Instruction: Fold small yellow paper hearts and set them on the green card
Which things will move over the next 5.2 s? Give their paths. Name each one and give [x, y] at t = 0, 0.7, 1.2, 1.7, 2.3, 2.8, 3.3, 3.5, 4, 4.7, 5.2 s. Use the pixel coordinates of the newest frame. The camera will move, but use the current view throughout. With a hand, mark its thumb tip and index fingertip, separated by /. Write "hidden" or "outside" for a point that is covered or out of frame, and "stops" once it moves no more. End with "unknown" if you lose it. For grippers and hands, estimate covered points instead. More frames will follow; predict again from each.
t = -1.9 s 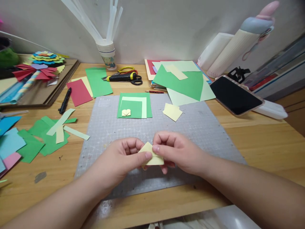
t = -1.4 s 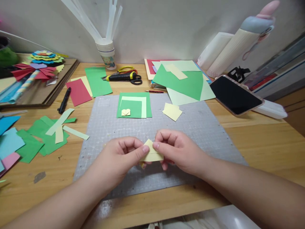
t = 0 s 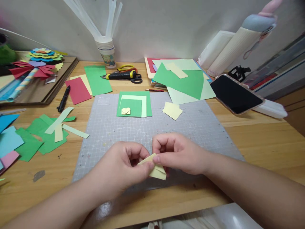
pale yellow folded paper piece: [154, 167] [151, 158] [149, 153] [153, 158] [153, 160] [149, 150] [148, 145] [148, 146] stops
left hand: [158, 166]/[149, 173] [154, 156]/[147, 164] [148, 149]/[142, 157] [153, 150]/[148, 159] [150, 151]/[145, 159] [146, 143]/[145, 150] [144, 147]/[140, 155] [145, 151]/[140, 159] [143, 151]/[141, 157] [144, 147]/[139, 154] [144, 148]/[139, 154]
right hand: [149, 162]/[159, 160] [148, 158]/[159, 160] [150, 151]/[162, 157] [151, 148]/[157, 154] [151, 155]/[158, 158] [151, 148]/[154, 152] [153, 144]/[156, 150] [153, 147]/[155, 152] [151, 148]/[152, 152] [152, 143]/[155, 148] [151, 144]/[153, 149]

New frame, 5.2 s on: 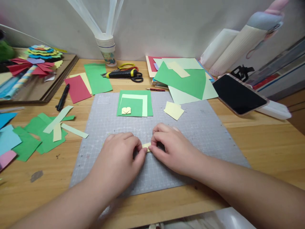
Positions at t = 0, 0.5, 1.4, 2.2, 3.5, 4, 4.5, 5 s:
pale yellow folded paper piece: [146, 147] [146, 147] [148, 148] [148, 148] [148, 145] [147, 151] [153, 164] [151, 156]
left hand: [144, 148]/[139, 155] [144, 147]/[139, 154] [132, 147]/[144, 150] [130, 148]/[144, 151] [144, 147]/[148, 149] [149, 148]/[147, 158] [151, 151]/[146, 161] [148, 147]/[141, 157]
right hand: [152, 145]/[154, 150] [152, 144]/[155, 150] [151, 144]/[153, 148] [147, 171]/[141, 161] [154, 147]/[155, 151] [152, 149]/[156, 154] [153, 161]/[161, 165] [152, 153]/[155, 159]

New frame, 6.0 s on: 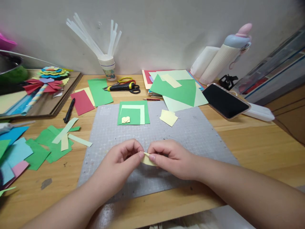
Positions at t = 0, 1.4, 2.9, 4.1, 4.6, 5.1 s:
left hand: [146, 152]/[142, 160] [146, 153]/[142, 163] [146, 150]/[143, 159] [148, 152]/[147, 156] [149, 156]/[146, 161] [148, 154]/[144, 162]
right hand: [149, 158]/[156, 166] [145, 156]/[151, 160] [149, 153]/[151, 154] [150, 152]/[153, 155] [152, 155]/[156, 158] [149, 157]/[154, 160]

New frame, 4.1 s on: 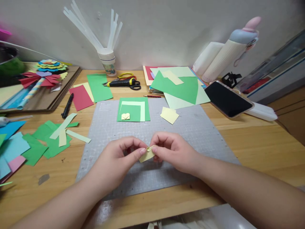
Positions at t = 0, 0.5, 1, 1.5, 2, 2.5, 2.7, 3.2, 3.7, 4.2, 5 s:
pale yellow folded paper piece: [148, 155] [148, 157] [148, 157] [151, 160] [152, 150] [151, 152] [155, 147] [155, 147] [154, 147] [155, 147] [154, 150]
left hand: [148, 149]/[147, 154] [149, 154]/[146, 159] [148, 151]/[143, 159] [149, 155]/[145, 161] [148, 150]/[144, 158] [150, 152]/[145, 160] [150, 150]/[150, 153] [151, 152]/[151, 154] [152, 152]/[149, 155] stops
right hand: [150, 149]/[153, 152] [152, 153]/[156, 156] [149, 154]/[154, 157] [148, 153]/[153, 157] [146, 153]/[153, 158] [146, 156]/[150, 158] [149, 149]/[153, 153] [150, 148]/[153, 153] [149, 149]/[154, 156] [150, 149]/[155, 156] [150, 151]/[157, 159]

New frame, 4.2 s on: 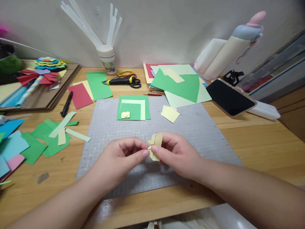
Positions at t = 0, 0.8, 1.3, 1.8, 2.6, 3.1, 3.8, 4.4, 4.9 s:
pale yellow folded paper piece: [155, 146] [154, 149] [155, 147] [155, 147] [155, 146] [154, 148] [154, 152] [154, 156] [157, 158]
left hand: [151, 151]/[150, 153] [152, 150]/[149, 155] [152, 147]/[150, 154] [152, 149]/[150, 152] [152, 149]/[150, 153] [151, 149]/[148, 154] [151, 151]/[148, 161] [150, 150]/[147, 156] [151, 152]/[149, 159]
right hand: [150, 148]/[156, 155] [150, 150]/[157, 158] [150, 147]/[156, 155] [150, 148]/[156, 155] [150, 146]/[154, 153] [150, 149]/[156, 156] [150, 157]/[154, 162] [146, 157]/[157, 162] [150, 159]/[156, 164]

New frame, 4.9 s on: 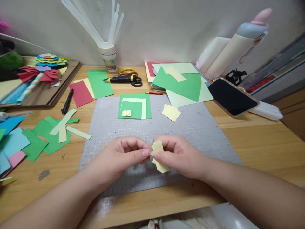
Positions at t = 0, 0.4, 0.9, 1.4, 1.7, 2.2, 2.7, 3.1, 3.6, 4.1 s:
left hand: [152, 150]/[151, 157] [154, 155]/[149, 158] [155, 156]/[151, 160] [154, 156]/[147, 160] [151, 160]/[144, 161] [151, 153]/[145, 162] [150, 153]/[145, 162] [150, 147]/[147, 154] [152, 152]/[147, 158] [151, 157]/[146, 162]
right hand: [151, 157]/[158, 162] [148, 159]/[161, 163] [150, 159]/[160, 163] [149, 157]/[162, 164] [148, 160]/[161, 166] [148, 160]/[156, 164] [149, 154]/[159, 163] [150, 153]/[156, 163] [149, 155]/[159, 164] [149, 159]/[163, 166]

